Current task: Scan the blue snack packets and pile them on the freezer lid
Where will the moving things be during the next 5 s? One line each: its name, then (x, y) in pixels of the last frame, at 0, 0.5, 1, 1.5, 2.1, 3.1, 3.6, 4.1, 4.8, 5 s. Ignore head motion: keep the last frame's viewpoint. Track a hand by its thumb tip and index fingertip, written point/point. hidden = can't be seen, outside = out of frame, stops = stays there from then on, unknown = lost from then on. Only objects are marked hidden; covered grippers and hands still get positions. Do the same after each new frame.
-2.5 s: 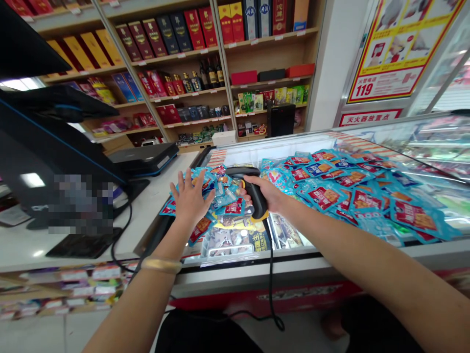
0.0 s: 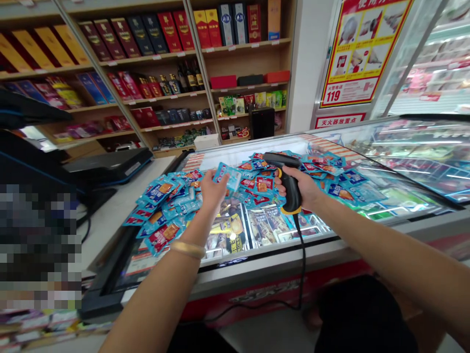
black and yellow barcode scanner: (288, 178) (264, 175) (263, 181) (261, 184) (253, 181) (204, 197) (270, 174) (279, 173) (272, 187) (271, 188)
blue snack packet: (227, 176) (239, 184) (229, 178) (227, 178) (206, 173) (158, 196) hidden hidden hidden hidden
blue snack packet: hidden hidden hidden hidden hidden hidden (250, 193) (247, 195) (233, 183) (233, 182)
left hand: (231, 177)/(225, 176) (238, 178)/(232, 179) (230, 178)/(219, 178) (230, 180)/(220, 181) (208, 176)/(208, 168) (182, 196)/(169, 177) (250, 201)/(255, 179) (244, 203)/(255, 191) (240, 187)/(238, 186) (240, 187)/(239, 186)
right hand: (279, 168)/(278, 175) (256, 164)/(255, 170) (254, 172)/(254, 178) (252, 175)/(253, 184) (244, 172)/(243, 180) (194, 186)/(196, 194) (261, 165)/(260, 171) (272, 165)/(270, 172) (263, 179)/(261, 187) (263, 181)/(260, 189)

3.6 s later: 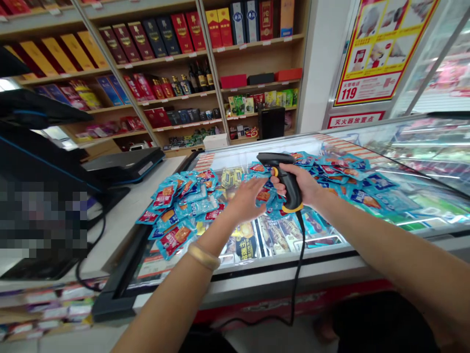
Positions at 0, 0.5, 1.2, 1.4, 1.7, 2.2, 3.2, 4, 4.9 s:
black and yellow barcode scanner: (286, 176) (296, 176) (288, 190) (288, 192) (288, 192) (281, 185) (225, 191) (299, 181) (295, 191)
blue snack packet: (263, 196) (259, 198) (245, 184) (245, 184) (245, 184) (227, 173) (175, 194) hidden hidden
blue snack packet: hidden hidden hidden hidden hidden hidden hidden (259, 192) (255, 182)
left hand: (263, 204)/(268, 181) (256, 206)/(268, 194) (253, 190)/(251, 188) (252, 190)/(251, 188) (252, 190)/(250, 190) (228, 178)/(229, 171) (193, 190)/(181, 176) (264, 201)/(249, 188) (257, 184)/(247, 181)
right hand: (276, 167)/(275, 173) (289, 167)/(286, 174) (280, 182)/(276, 190) (279, 184)/(275, 192) (278, 185)/(274, 192) (272, 177)/(270, 184) (216, 181)/(217, 188) (291, 172)/(288, 179) (285, 181)/(283, 190)

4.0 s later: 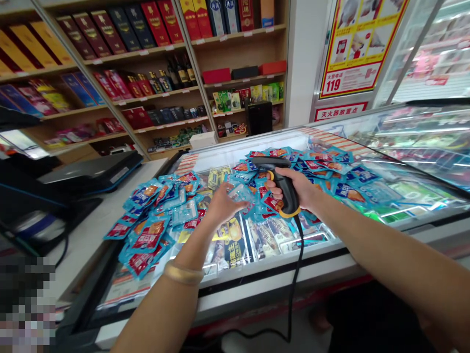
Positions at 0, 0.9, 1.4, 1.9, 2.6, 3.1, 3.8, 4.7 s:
black and yellow barcode scanner: (282, 179) (277, 191) (276, 187) (204, 206) (228, 193) (298, 174) (294, 177) (294, 177)
blue snack packet: (241, 195) (233, 185) (231, 185) hidden hidden (152, 222) stops
blue snack packet: hidden hidden hidden hidden hidden (276, 203) (269, 206) (240, 178)
left hand: (249, 202)/(234, 190) (239, 186)/(229, 183) (235, 185)/(227, 183) unknown
right hand: (273, 171)/(271, 178) (267, 181)/(266, 191) (265, 177)/(264, 187) (191, 196)/(192, 206) (215, 184)/(215, 193) (288, 164)/(286, 170) (284, 167)/(282, 173) (285, 168)/(282, 172)

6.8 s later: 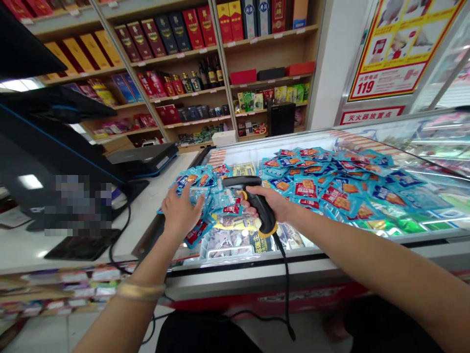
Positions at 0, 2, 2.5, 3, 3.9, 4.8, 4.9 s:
black and yellow barcode scanner: (255, 199) (323, 178) (322, 180) (319, 179) (253, 195) (330, 166) (329, 167)
blue snack packet: hidden (278, 171) (276, 171) (264, 166) (196, 190) (197, 186) (197, 186)
left hand: (200, 195)/(191, 183) (278, 171)/(270, 171) (274, 174)/(265, 168) (260, 169)/(252, 162) (210, 198)/(196, 182) (303, 211)/(310, 190) (302, 208)/(308, 192)
right hand: (244, 189)/(244, 198) (315, 169)/(312, 175) (315, 170)/(310, 179) (311, 170)/(307, 177) (243, 186)/(243, 193) (322, 155)/(318, 161) (321, 155)/(317, 161)

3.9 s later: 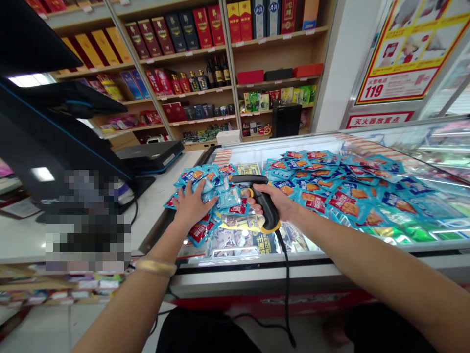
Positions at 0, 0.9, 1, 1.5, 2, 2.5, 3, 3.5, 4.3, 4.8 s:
black and yellow barcode scanner: (260, 196) (339, 170) (338, 170) (333, 176) (324, 189) (325, 187) (270, 183) (263, 186) (329, 175) (326, 179)
blue snack packet: hidden (304, 194) (303, 195) (277, 176) (267, 172) (265, 170) (199, 175) (196, 184) hidden hidden
blue snack packet: (312, 205) (312, 205) (312, 205) (312, 205) (312, 205) (312, 205) hidden hidden (300, 203) (271, 180)
left hand: (216, 196)/(202, 181) (310, 214)/(317, 193) (308, 211)/(315, 195) (285, 176)/(280, 180) (267, 171)/(267, 174) (265, 169)/(268, 170) (205, 176)/(202, 165) (215, 180)/(210, 169) (304, 212)/(304, 196) (265, 173)/(276, 177)
right hand: (251, 186)/(250, 193) (331, 158)/(327, 164) (330, 158)/(326, 164) (326, 167)/(321, 173) (314, 180)/(312, 190) (315, 177)/(311, 186) (260, 173)/(260, 181) (255, 175)/(254, 182) (320, 163)/(317, 168) (317, 168)/(314, 175)

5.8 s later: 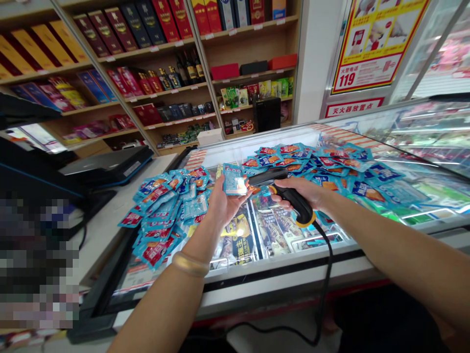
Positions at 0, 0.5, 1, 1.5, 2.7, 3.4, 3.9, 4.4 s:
black and yellow barcode scanner: (286, 191) (257, 186) (204, 205) (267, 178) (301, 173) (302, 173) (296, 182) (295, 179)
blue snack packet: (235, 179) (172, 179) (146, 203) hidden hidden hidden hidden hidden
blue snack packet: hidden hidden hidden hidden (253, 188) (248, 177) (250, 177) (248, 172)
left hand: (224, 175)/(237, 174) (177, 167)/(181, 161) (158, 197)/(158, 189) (225, 175)/(222, 163) (256, 187)/(258, 180) (253, 179)/(244, 173) (252, 182)/(252, 177) (247, 177)/(248, 169)
right hand: (273, 183)/(274, 193) (244, 175)/(245, 184) (192, 195)/(192, 205) (255, 167)/(255, 176) (291, 162)/(289, 170) (293, 163)/(290, 170) (285, 171)/(284, 180) (285, 169)/(282, 178)

